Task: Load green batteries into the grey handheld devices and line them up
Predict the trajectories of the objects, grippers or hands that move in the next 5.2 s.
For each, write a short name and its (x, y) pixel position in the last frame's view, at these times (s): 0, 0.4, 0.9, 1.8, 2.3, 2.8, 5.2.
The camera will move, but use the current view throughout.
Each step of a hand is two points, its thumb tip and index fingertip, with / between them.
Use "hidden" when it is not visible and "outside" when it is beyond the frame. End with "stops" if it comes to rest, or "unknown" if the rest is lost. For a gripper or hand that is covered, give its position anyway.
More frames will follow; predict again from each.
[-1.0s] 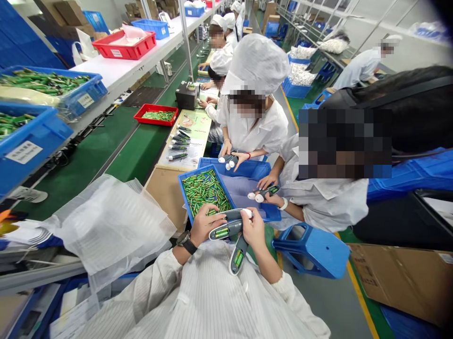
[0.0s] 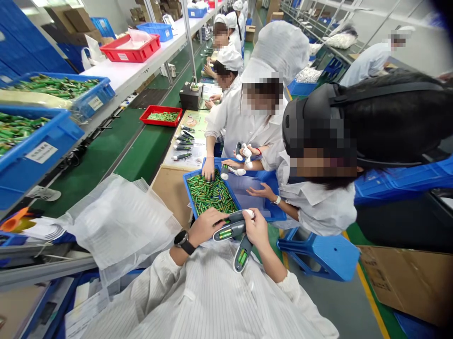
bunch of grey handheld devices: (236, 234) (236, 234) (237, 233) (235, 231) (233, 230) (223, 230) (180, 174)
left hand: (225, 223)/(231, 217) (223, 223)/(224, 213) (227, 221)/(226, 212) (223, 221)/(223, 216) (224, 219)/(223, 211) (215, 217)/(220, 214) (184, 181)/(183, 169)
right hand: (245, 211)/(245, 213) (243, 211)/(243, 213) (247, 210)/(247, 212) (245, 211)/(244, 214) (243, 210)/(243, 213) (228, 207)/(228, 211) (192, 188)/(192, 193)

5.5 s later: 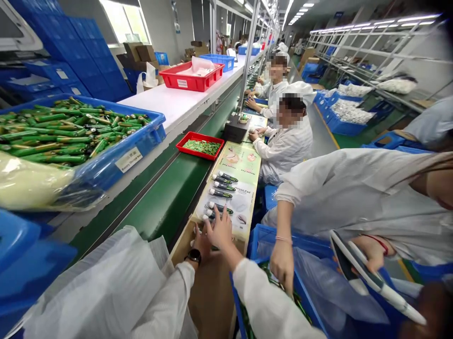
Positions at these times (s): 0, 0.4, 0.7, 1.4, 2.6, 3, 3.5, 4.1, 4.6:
bunch of grey handheld devices: (215, 238) (215, 237) (219, 220) (224, 207) (223, 190) stops
group of grey handheld devices: (225, 181) (224, 181) (225, 173) (230, 166) stops
blue tray of green batteries: (277, 301) (277, 301) (277, 301) (277, 301) (277, 301) (277, 301) (276, 328) (272, 324) (279, 332)
right hand: (207, 223)/(215, 209) (211, 188)/(218, 176) (216, 176)/(222, 167) (224, 185)/(230, 177) (211, 202)/(214, 194) unknown

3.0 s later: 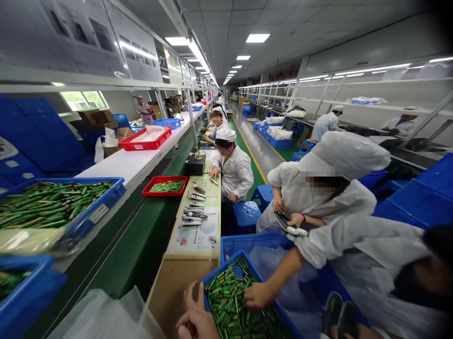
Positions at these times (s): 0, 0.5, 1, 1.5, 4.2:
blue tray of green batteries: (239, 303) (255, 333) (253, 332) (256, 333) (233, 281)

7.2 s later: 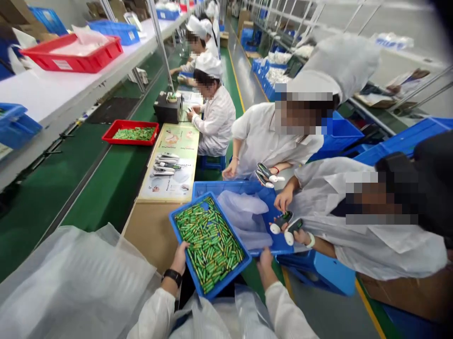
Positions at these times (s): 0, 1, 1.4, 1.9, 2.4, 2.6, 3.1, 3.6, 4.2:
blue tray of green batteries: hidden (205, 243) (205, 230) (200, 207) (198, 216) (198, 216) (201, 200) (205, 205) (203, 201)
large blue plastic bin: (244, 217) (237, 211) (237, 207) (232, 192) (231, 196) (231, 197) (232, 185) (237, 188) (237, 188)
right hand: (263, 250)/(265, 249) (259, 241)/(260, 242) (258, 235)/(259, 237) (251, 223)/(253, 223) (249, 227)/(253, 227) (249, 226)/(251, 225) (249, 211)/(251, 212) (239, 215)/(240, 223) (226, 208)/(231, 211)

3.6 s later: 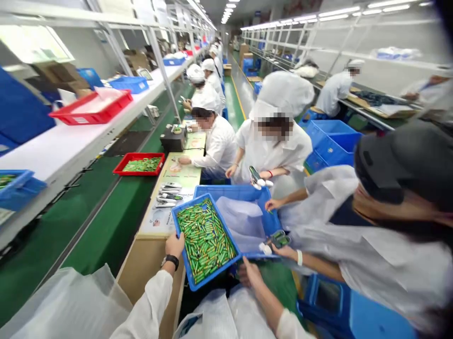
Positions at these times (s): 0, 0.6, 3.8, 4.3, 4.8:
blue tray of green batteries: (205, 239) (201, 233) (185, 252) (196, 241) (196, 236)
white foam sheet: (241, 222) (241, 222) (236, 257) (256, 289) (285, 335)
left hand: (183, 234)/(182, 237) (181, 232)/(182, 232) (164, 258)/(168, 258) (176, 244)/(179, 244) (174, 253)/(160, 246)
right hand: (242, 255)/(243, 265) (227, 245)/(233, 250) (245, 275)/(249, 281) unknown

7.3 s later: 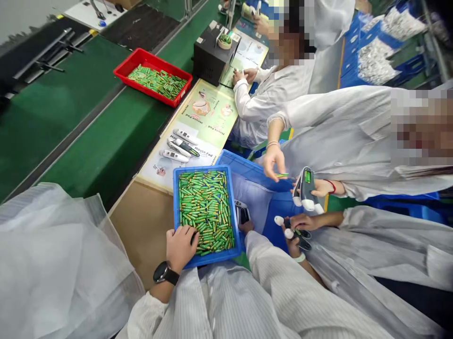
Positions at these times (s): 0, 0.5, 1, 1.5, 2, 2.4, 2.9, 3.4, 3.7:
blue tray of green batteries: (205, 213) (205, 213) (205, 215) (204, 215) (210, 228) stops
bunch of grey handheld devices: hidden hidden hidden (250, 213) (219, 234) (218, 277) (226, 296) (195, 257) (184, 256)
left hand: (197, 233)/(196, 235) (198, 234)/(197, 237) (197, 234)/(197, 236) (210, 224)/(210, 222) (222, 189)/(229, 203) (219, 282)/(232, 273) (218, 317)/(238, 253) (198, 247)/(200, 236) (187, 254)/(195, 236)

